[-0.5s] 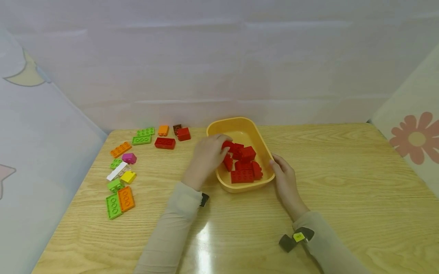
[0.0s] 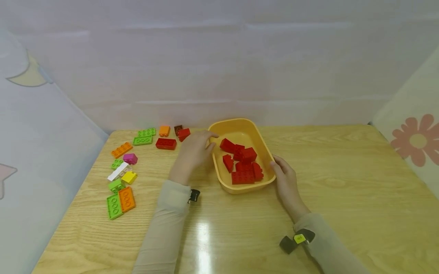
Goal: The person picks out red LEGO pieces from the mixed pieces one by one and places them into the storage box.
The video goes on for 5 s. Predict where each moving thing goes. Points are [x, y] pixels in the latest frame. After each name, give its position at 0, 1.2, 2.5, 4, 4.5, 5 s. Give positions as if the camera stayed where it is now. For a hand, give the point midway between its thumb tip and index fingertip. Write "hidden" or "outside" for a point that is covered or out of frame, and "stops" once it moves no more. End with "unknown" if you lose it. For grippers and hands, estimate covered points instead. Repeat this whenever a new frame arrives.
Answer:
long red LEGO brick: [166, 144] [166, 144] [169, 148] [177, 137] [193, 131] [214, 137]
left hand: [221, 141] [181, 138] [176, 147] [181, 136] [198, 130] [220, 137]

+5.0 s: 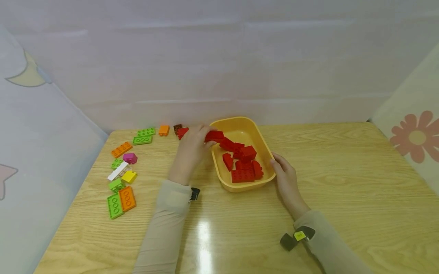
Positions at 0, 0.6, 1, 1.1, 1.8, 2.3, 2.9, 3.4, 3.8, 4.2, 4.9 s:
long red LEGO brick: [214, 136] [218, 143] [220, 145] [220, 146] [223, 151] stops
short red LEGO brick: [182, 132] [182, 132] [182, 132] [182, 132] [182, 132] [182, 132] [182, 132] [185, 135] [186, 135] [187, 140] [185, 142]
left hand: [220, 136] [225, 141] [228, 144] [228, 144] [230, 143] [216, 135] [191, 132] [191, 135] [193, 134] [194, 137] [190, 141]

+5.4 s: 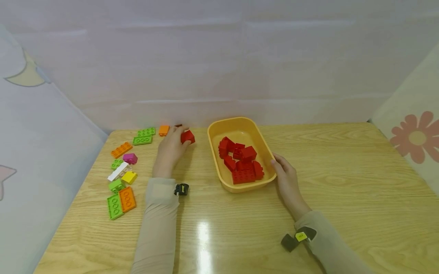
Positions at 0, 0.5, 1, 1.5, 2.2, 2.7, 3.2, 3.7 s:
short red LEGO brick: [187, 137] [196, 134] [200, 136] [213, 142] [226, 155] [229, 160] stops
left hand: [193, 134] [202, 131] [208, 135] [222, 142] [235, 159] [236, 163] [237, 166] [239, 162]

